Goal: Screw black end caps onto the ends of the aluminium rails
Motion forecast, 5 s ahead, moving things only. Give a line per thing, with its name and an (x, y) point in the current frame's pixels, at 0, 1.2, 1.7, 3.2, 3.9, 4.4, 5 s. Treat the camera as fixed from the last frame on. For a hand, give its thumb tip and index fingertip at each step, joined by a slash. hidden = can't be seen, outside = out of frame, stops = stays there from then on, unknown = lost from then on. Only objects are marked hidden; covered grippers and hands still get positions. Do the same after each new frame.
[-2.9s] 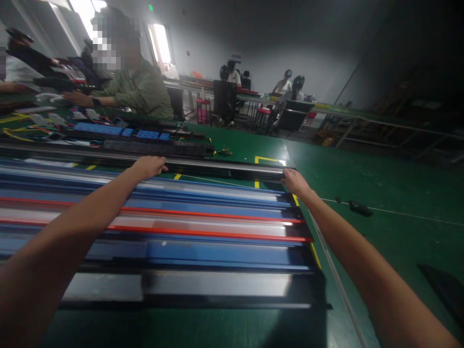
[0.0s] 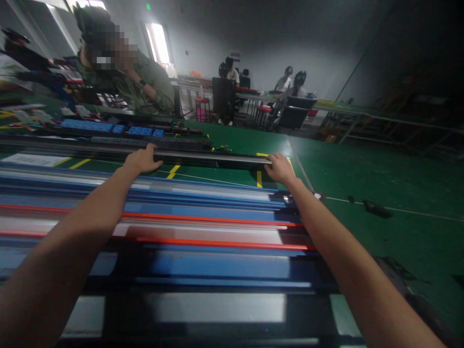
blue aluminium rail: (145, 186) (133, 184) (136, 183) (140, 174) (136, 168) (138, 164) (138, 160)
left hand: (166, 162)/(154, 148) (173, 183)/(172, 182) (171, 181)/(171, 183) (177, 170)/(175, 171) (179, 164)/(176, 162) (181, 162)/(177, 156) (181, 160)/(177, 154)
right hand: (266, 166)/(265, 161) (269, 193)/(266, 191) (276, 193)/(277, 195) (281, 179)/(284, 176) (278, 184)/(284, 183) (277, 179)/(281, 179) (277, 180)/(281, 179)

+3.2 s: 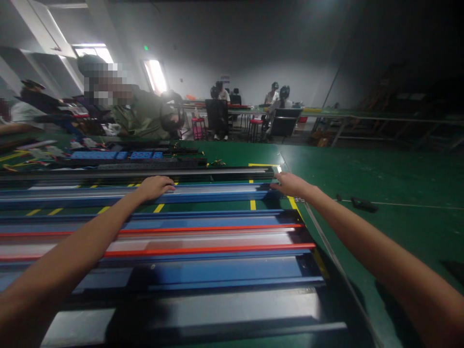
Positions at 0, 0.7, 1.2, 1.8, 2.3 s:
blue aluminium rail: (141, 194) (138, 189) (140, 185) (140, 182) (138, 181)
left hand: (175, 187)/(174, 188) (176, 182)/(174, 180) (178, 180)/(175, 174) (179, 177)/(174, 172) (180, 174)/(172, 170)

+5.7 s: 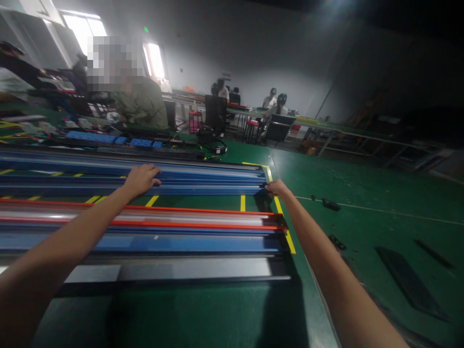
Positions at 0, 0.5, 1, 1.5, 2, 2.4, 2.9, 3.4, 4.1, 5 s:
blue aluminium rail: (134, 186) (134, 186) (138, 179) (139, 179) (139, 177) (126, 178) (113, 175) stops
red aluminium rail: (141, 217) (141, 217) (141, 217) (141, 217) (141, 217) (141, 217) (109, 213) (99, 221) (103, 216) (108, 206)

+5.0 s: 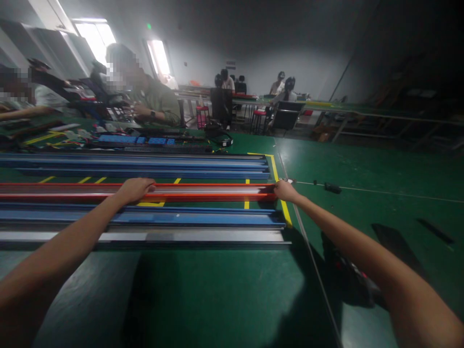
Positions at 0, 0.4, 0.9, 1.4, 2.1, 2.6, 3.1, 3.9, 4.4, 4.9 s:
red aluminium rail: (141, 191) (145, 188) (147, 184) (150, 180) (146, 180) (149, 179) (148, 178) (127, 176) stops
blue aluminium rail: (141, 216) (141, 216) (141, 216) (141, 216) (141, 216) (141, 216) (141, 216) (115, 218) (122, 216) (123, 212)
left hand: (154, 186)/(153, 188) (157, 183)/(156, 184) (160, 180)/(158, 181) (163, 177)/(162, 177) (166, 170)/(161, 165) (168, 169)/(158, 164) (169, 170)/(160, 166) (148, 210)/(148, 208) (147, 207)/(145, 210) (151, 202)/(150, 205)
right hand: (270, 192)/(274, 190) (270, 190)/(273, 188) (269, 188)/(273, 186) (269, 184)/(273, 183) (267, 179)/(271, 178) (266, 179)/(270, 177) (266, 177)/(270, 175) (277, 207)/(279, 215) (277, 205)/(278, 217) (270, 203)/(272, 204)

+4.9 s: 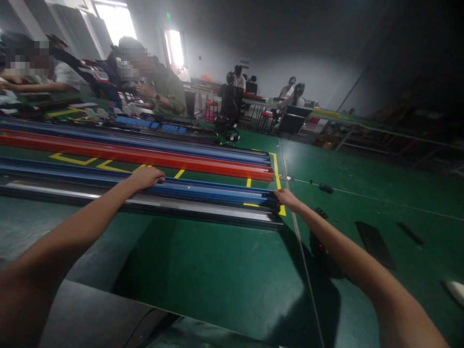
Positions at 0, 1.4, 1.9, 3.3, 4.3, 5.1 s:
blue aluminium rail: (141, 183) (145, 171) (151, 168) (167, 169) (184, 178) (184, 178)
black aluminium rail: (141, 203) (141, 203) (141, 203) (141, 203) (181, 208) (170, 214)
black end cap: hidden hidden hidden hidden (323, 212) (287, 219)
left hand: (164, 179)/(162, 182) (169, 169)/(169, 167) (173, 166)/(173, 162) (178, 162)/(169, 155) (250, 224)/(244, 206) (234, 230)/(230, 211)
right hand: (268, 193)/(270, 195) (265, 183)/(268, 181) (267, 182)/(270, 181) unknown

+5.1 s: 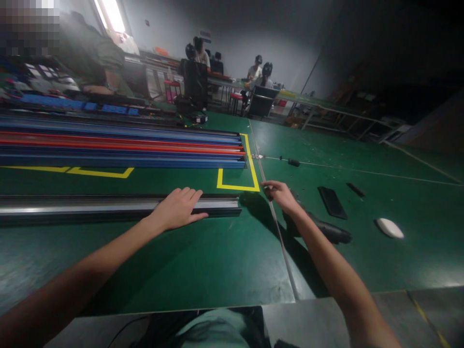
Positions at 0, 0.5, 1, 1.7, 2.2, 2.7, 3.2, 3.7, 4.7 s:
black aluminium rail: (123, 208) (125, 208) (132, 208) (128, 207) (134, 208) (145, 214) (160, 221) (156, 220) (147, 220)
black end cap: (261, 194) (236, 202) (237, 203) (237, 203) (235, 205) (231, 212) (235, 219) (234, 225) (234, 225)
left hand: (207, 213)/(202, 195) (207, 213)/(201, 194) (206, 214)/(200, 193) (206, 213)/(200, 193) (204, 215)/(199, 195) (207, 226)/(212, 201) (228, 232)/(236, 223) stops

